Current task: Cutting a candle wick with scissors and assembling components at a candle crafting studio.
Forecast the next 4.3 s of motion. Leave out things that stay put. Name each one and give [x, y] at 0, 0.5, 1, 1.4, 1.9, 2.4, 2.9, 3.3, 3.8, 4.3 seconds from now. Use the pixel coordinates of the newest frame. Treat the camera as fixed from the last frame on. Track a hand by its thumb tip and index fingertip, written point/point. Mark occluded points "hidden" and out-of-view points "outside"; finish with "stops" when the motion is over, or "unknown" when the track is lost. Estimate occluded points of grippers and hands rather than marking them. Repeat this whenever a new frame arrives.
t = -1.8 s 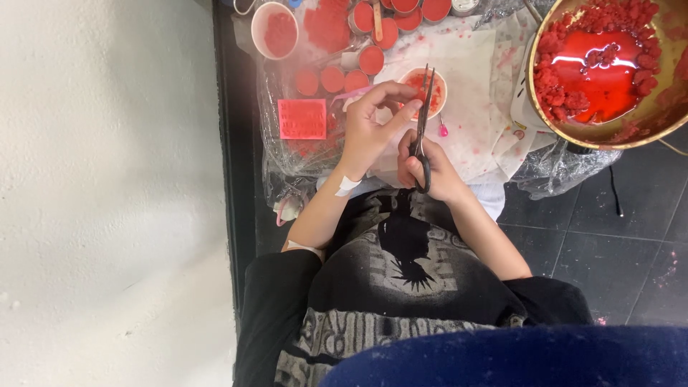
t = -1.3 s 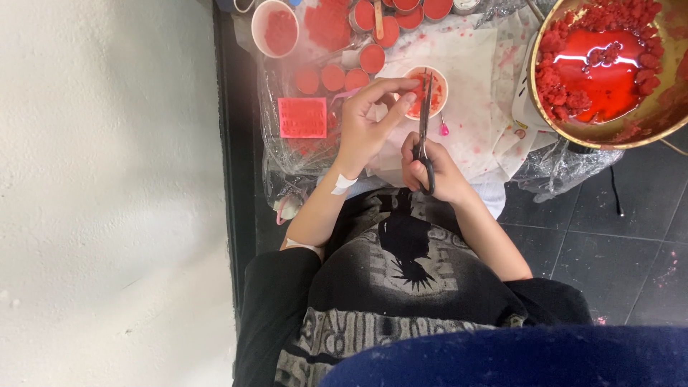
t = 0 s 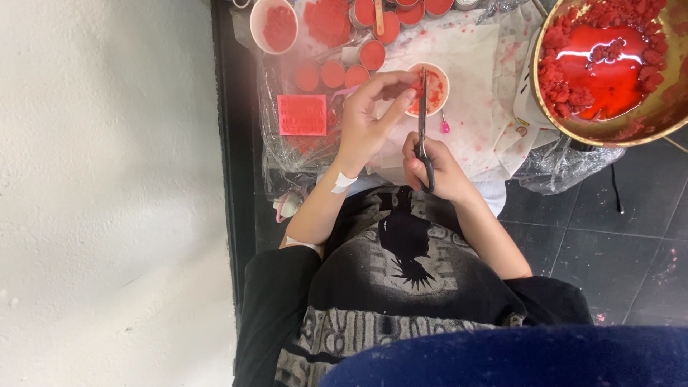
small red wax piece: [417, 86] [409, 74] [417, 78] [418, 79] [420, 85] [422, 88] [421, 87] [423, 86] [413, 82] [410, 84]
left hand: [412, 98]/[413, 81] [402, 81]/[404, 51] [408, 86]/[413, 63] [407, 86]/[410, 64] [412, 100]/[410, 80] [413, 101]/[414, 80] [414, 98]/[413, 81] [415, 100]/[413, 82] [407, 94]/[400, 73] [403, 93]/[396, 75]
right hand: [411, 163]/[415, 164] [414, 171]/[424, 173] [415, 172]/[426, 175] [418, 172]/[426, 175] [419, 172]/[428, 176] [418, 173]/[427, 176] [415, 173]/[425, 175] [418, 175]/[423, 174] [411, 175]/[420, 172] [405, 174]/[417, 170]

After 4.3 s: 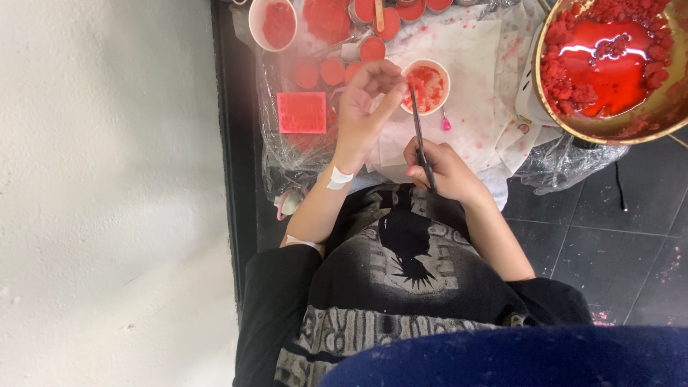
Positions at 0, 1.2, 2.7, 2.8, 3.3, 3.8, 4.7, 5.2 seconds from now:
black-handled scissors: [419, 142] [428, 142] [431, 141] [432, 142] [432, 140] [436, 137] stops
small red wax piece: [411, 82] [414, 84] [413, 89] [412, 90] [412, 89] [417, 80] [425, 71] [424, 74]
left hand: [403, 91]/[396, 72] [403, 93]/[407, 88] [406, 94]/[402, 88] [406, 95]/[402, 87] [403, 97]/[402, 89] [402, 105]/[401, 98] [390, 112]/[387, 90] [391, 83]/[389, 72]
right hand: [405, 173]/[417, 168] [410, 170]/[423, 162] [415, 169]/[436, 164] [417, 168]/[437, 165] [416, 167]/[433, 156] [420, 165]/[438, 154] [424, 158]/[439, 153] [425, 158]/[440, 155]

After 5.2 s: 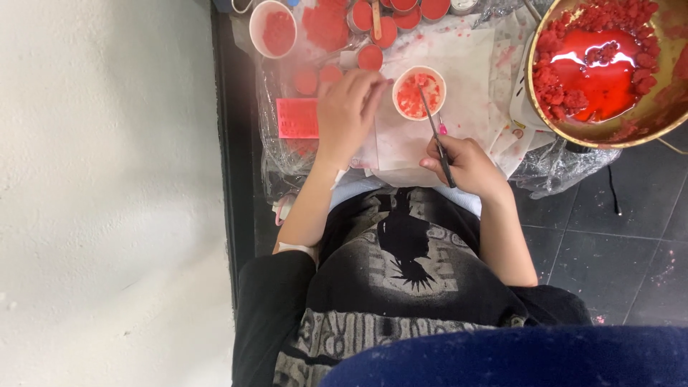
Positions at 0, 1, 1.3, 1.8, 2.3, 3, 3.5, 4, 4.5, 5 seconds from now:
small red wax piece: [419, 82] [410, 92] [411, 95] [415, 95] [416, 95] [412, 89] [415, 89] [418, 94] stops
left hand: [387, 90]/[385, 80] [399, 96]/[398, 86] [402, 101]/[404, 89] [410, 105]/[410, 93] [411, 106]/[409, 96] [406, 100]/[406, 86] [409, 102]/[408, 86] [408, 100]/[412, 86] [413, 103]/[413, 90] [416, 103]/[417, 90]
right hand: [422, 163]/[437, 160] [415, 177]/[434, 168] [413, 175]/[424, 170] [418, 174]/[425, 175] [414, 170]/[424, 172] [413, 172]/[424, 172] [410, 171]/[426, 172] [422, 175]/[427, 172] [414, 174]/[420, 170] [413, 171]/[425, 172]

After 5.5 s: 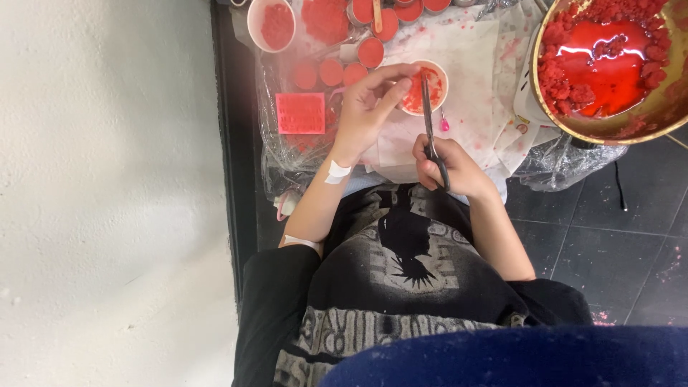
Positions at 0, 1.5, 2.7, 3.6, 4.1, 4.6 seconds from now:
black-handled scissors: [430, 137] [438, 117] [471, 135] [410, 147] [376, 151] [376, 151]
pink tweezers: [337, 92] [337, 92] [337, 92] [337, 92] [346, 84] [355, 76]
small red wax piece: [417, 77] hidden hidden hidden [339, 103] [333, 104]
left hand: [406, 88]/[413, 72] [360, 94]/[368, 87] [422, 86]/[406, 65] [331, 81]/[324, 68] [337, 112]/[335, 95] [334, 114]/[327, 97]
right hand: [422, 163]/[427, 165] [437, 147]/[452, 124] [466, 162]/[481, 129] [424, 167]/[426, 137] [360, 115]/[351, 90] [351, 85]/[349, 78]

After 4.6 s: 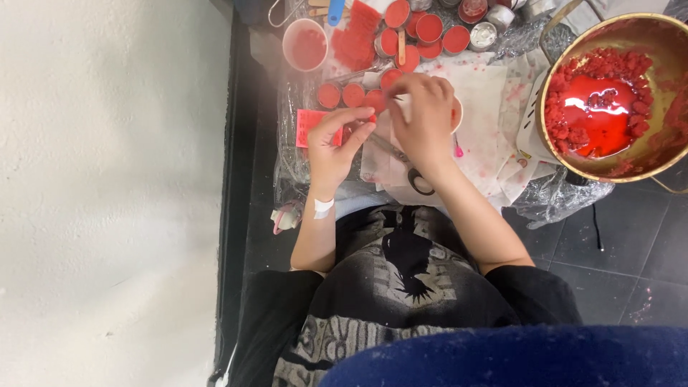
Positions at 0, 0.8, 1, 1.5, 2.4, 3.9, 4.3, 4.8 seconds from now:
pink tweezers: [396, 97] [441, 135] [439, 136] [440, 136] [454, 136] [464, 138] [451, 142] [463, 146]
small red wax piece: [373, 118] [424, 126] [424, 126] [425, 126] [429, 121] hidden hidden hidden
left hand: [372, 128]/[369, 112] [417, 135]/[416, 119] [418, 137]/[418, 121] [419, 135]/[418, 120] [425, 131]/[422, 122] [380, 104]/[378, 99] [437, 134]/[436, 126] [443, 101]/[438, 97]
right hand: [388, 104]/[389, 97] [442, 143]/[439, 136] [441, 144]/[437, 137] [440, 144]/[439, 138] [445, 138]/[452, 136] [454, 139]/[462, 130] [450, 142]/[460, 142] [453, 141]/[466, 146]

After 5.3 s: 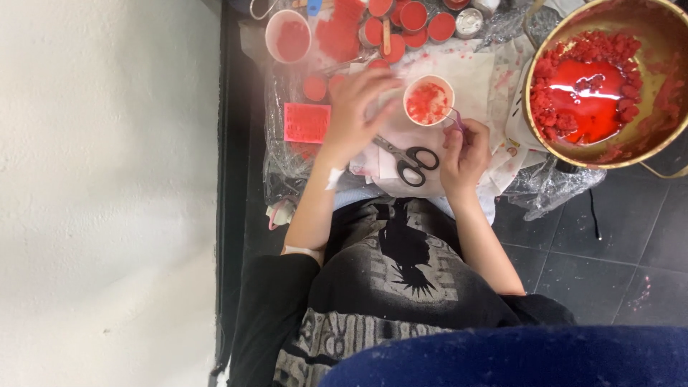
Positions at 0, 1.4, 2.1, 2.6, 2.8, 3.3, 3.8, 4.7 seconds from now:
left hand: [399, 105]/[399, 85] [327, 122]/[322, 118] [396, 98]/[397, 89] [332, 137]/[334, 112] [327, 129]/[327, 117] [329, 121]/[328, 121] [332, 126]/[330, 123] [415, 106]/[421, 93]

